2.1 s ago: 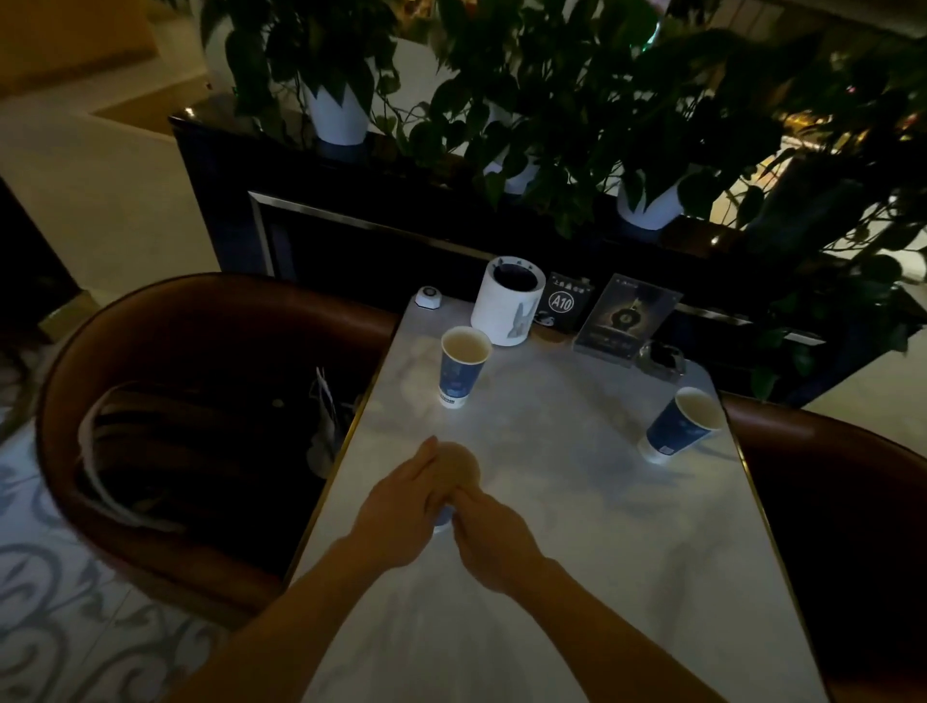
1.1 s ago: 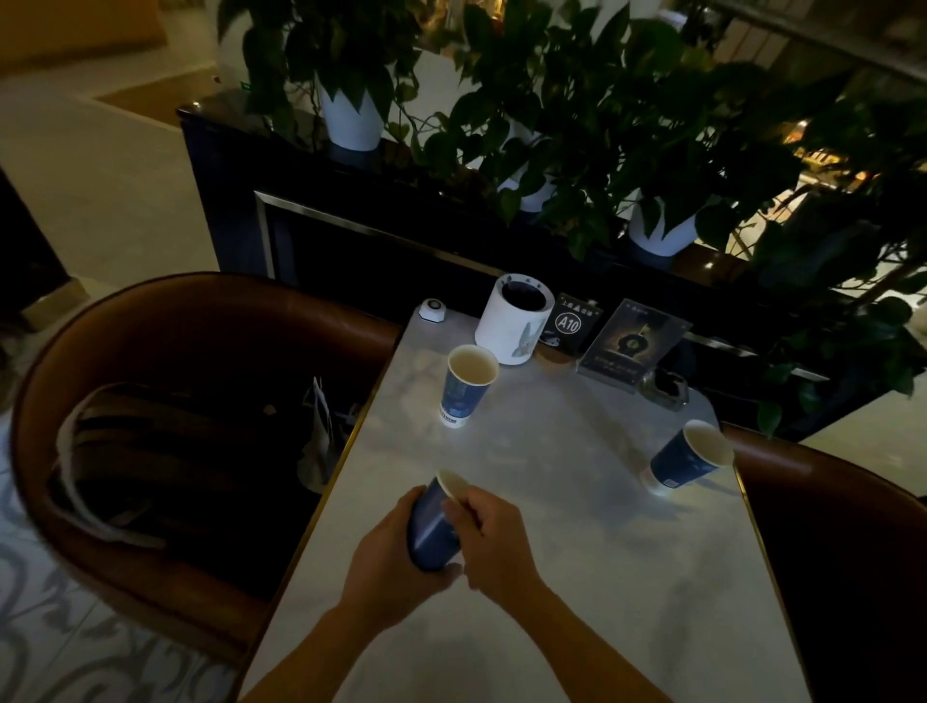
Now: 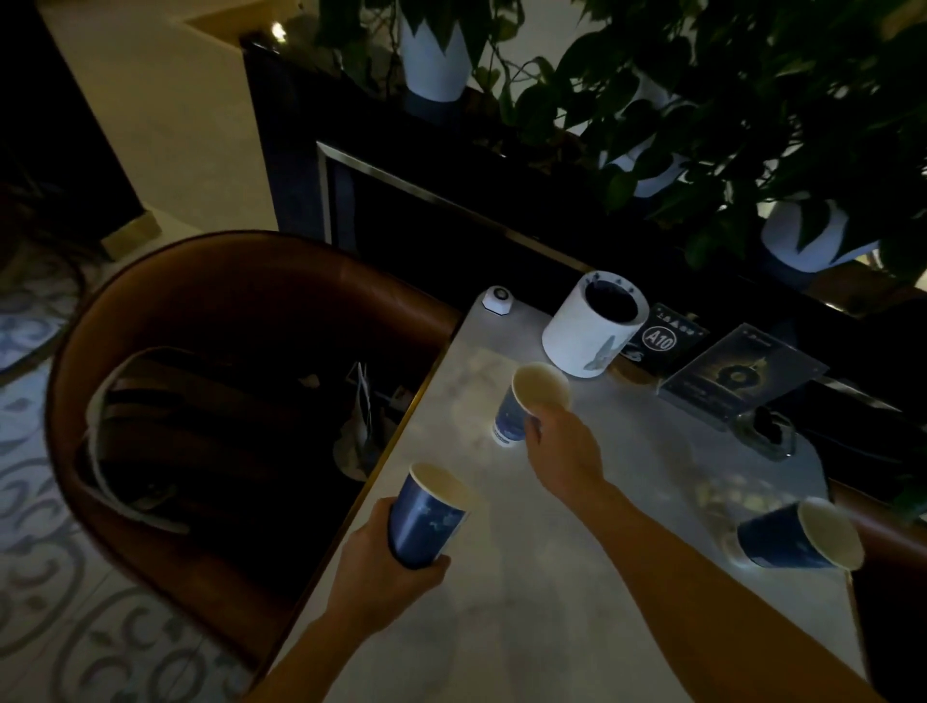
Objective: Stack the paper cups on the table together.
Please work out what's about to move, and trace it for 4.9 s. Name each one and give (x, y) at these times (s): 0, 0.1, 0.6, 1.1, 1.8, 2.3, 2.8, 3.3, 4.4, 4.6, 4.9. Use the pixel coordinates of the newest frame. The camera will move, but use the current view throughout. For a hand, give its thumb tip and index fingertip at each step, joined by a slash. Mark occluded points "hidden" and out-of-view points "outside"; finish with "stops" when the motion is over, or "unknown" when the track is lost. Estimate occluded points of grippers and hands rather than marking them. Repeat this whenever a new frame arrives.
blue paper cup: (426, 516) (424, 515) (430, 547) (443, 641) outside outside outside outside outside outside outside
blue paper cup: (527, 403) (529, 409) (546, 449) (578, 585) outside outside outside outside outside outside outside
blue paper cup: (794, 538) (794, 538) (794, 538) (794, 538) (794, 538) (794, 538) (794, 538) (794, 538) (796, 550) (785, 566) (758, 613)
left hand: (452, 570)/(415, 509) (447, 568)/(411, 507) (453, 607)/(420, 537) outside/(430, 617) outside outside outside outside outside outside outside
right hand: (535, 418)/(535, 422) (534, 433)/(530, 432) (554, 472)/(561, 491) (618, 623)/(617, 598) outside outside outside outside (839, 594)/(837, 590) (857, 608)/(850, 606) (894, 672)/(883, 659)

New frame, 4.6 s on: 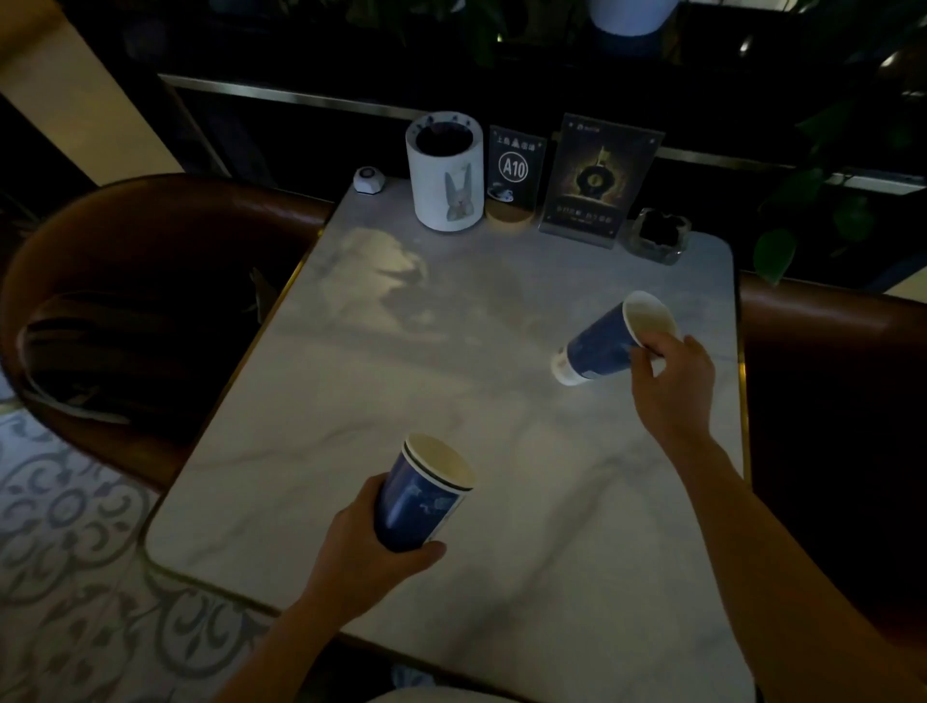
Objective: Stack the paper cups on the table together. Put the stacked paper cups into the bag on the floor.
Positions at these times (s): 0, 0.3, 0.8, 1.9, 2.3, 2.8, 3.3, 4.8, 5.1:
blue paper cup: (420, 499) (418, 503) (402, 514) (255, 570) (287, 611) outside outside outside hidden
blue paper cup: (437, 462) (439, 468) (427, 484) hidden hidden hidden hidden hidden hidden
blue paper cup: (613, 339) (553, 375) (489, 433) (326, 531) (362, 576) outside outside outside outside
left hand: (445, 550)/(408, 480) (441, 557)/(405, 482) (422, 570)/(393, 487) (270, 647)/(292, 535) (297, 691)/(321, 571) outside outside outside outside
right hand: (634, 344)/(637, 347) (615, 374)/(617, 369) (545, 422)/(547, 419) (219, 580)/(292, 537) (294, 622)/(348, 567) outside outside outside outside

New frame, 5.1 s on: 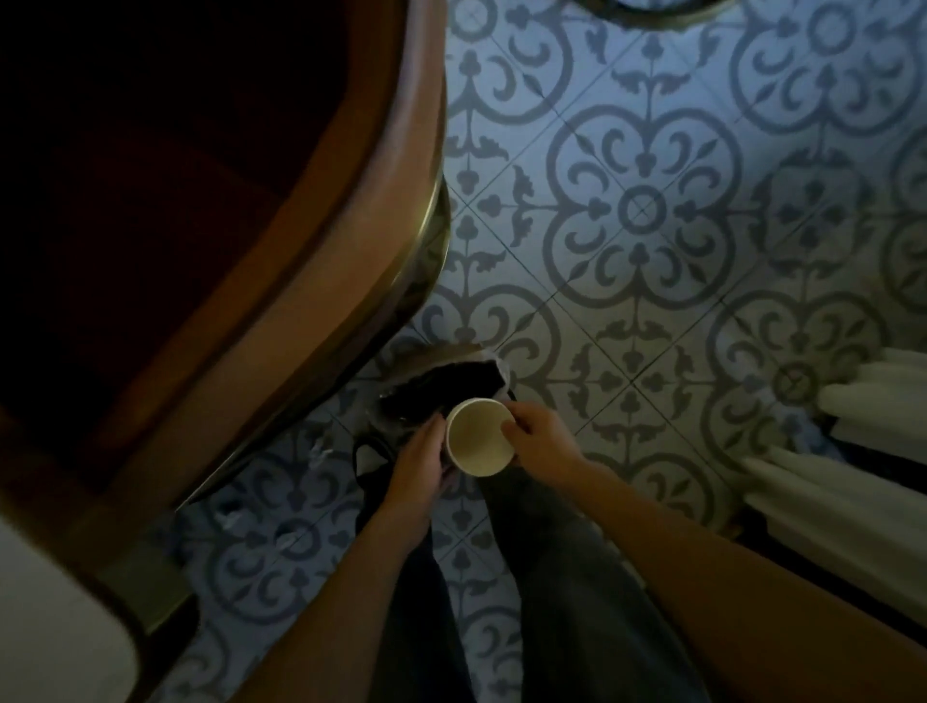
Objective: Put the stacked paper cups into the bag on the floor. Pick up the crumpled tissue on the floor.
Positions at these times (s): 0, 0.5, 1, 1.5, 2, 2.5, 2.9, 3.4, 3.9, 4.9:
blue paper cup: (479, 436) (471, 405) (480, 388) (479, 380) (473, 378) (473, 378) (473, 378) (473, 378) hidden hidden
left hand: (445, 416)/(451, 413) (455, 410)/(450, 389) (462, 390)/(461, 377) (470, 383)/(459, 374) (457, 406)/(449, 388) (373, 533)/(378, 527) (264, 700)/(268, 691) (241, 673)/(244, 657) (253, 561)/(263, 562) (278, 556)/(276, 547)
right hand: (501, 417)/(489, 404) (493, 397)/(484, 382) (500, 396)/(498, 374) (503, 406)/(491, 370) (503, 409)/(489, 387) (460, 493)/(452, 476) (333, 631)/(344, 606) (288, 608)/(287, 589) (278, 517)/(282, 509) (309, 545)/(286, 543)

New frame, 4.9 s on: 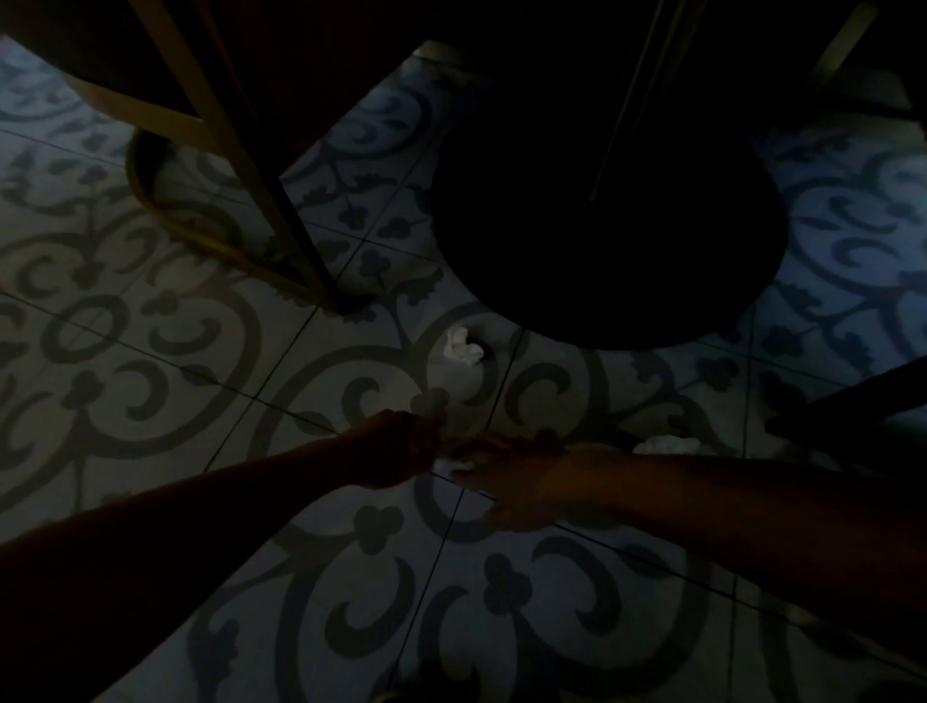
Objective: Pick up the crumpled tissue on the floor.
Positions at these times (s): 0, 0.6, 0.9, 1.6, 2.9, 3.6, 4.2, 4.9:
crumpled white tissue: (455, 465) (491, 459) (507, 444) (499, 458) (504, 468) (519, 480) (512, 483) (420, 462)
crumpled white tissue: (666, 446) (666, 446) (666, 446) (666, 446) (618, 484) (539, 490) (522, 483) (426, 459)
left hand: (435, 456)/(435, 447) (487, 383)/(516, 436) (507, 378)/(543, 428) (502, 391)/(536, 433) (508, 397)/(540, 440) (535, 415)/(567, 465) (538, 442)/(550, 477) (437, 421)/(454, 453)
right hand: (478, 515)/(449, 463) (541, 520)/(498, 459) (551, 519)/(516, 448) (611, 495)/(576, 445) (606, 463)/(607, 461) (533, 467)/(568, 459) (536, 460)/(548, 452) (506, 413)/(496, 402)

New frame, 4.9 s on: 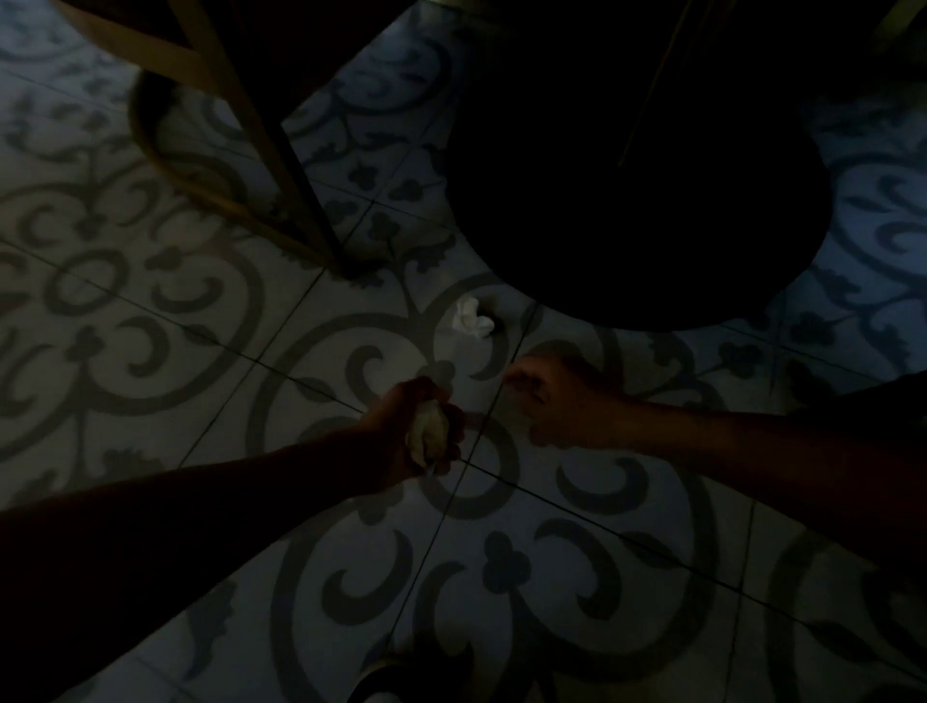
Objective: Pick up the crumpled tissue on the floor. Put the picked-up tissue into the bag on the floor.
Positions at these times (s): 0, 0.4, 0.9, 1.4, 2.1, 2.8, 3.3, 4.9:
crumpled white tissue: (424, 436) (380, 445) (380, 449) (420, 451) (444, 450) (424, 589) outside hidden
crumpled white tissue: (430, 433) (373, 431) (374, 435) (424, 446) (456, 445) (402, 587) hidden hidden
crumpled white tissue: (472, 317) (472, 317) (518, 379) (566, 445) (604, 442) (545, 574) outside hidden
left hand: (444, 395)/(460, 430) (398, 403)/(416, 435) (398, 406)/(420, 439) (436, 408)/(462, 444) (459, 405)/(484, 443) (415, 529)/(459, 566) outside unknown
right hand: (516, 391)/(507, 379) (470, 334)/(447, 281) (481, 370)/(466, 340) (536, 431)/(526, 411) (535, 372)/(559, 423) (499, 520)/(491, 523) (506, 666)/outside unknown

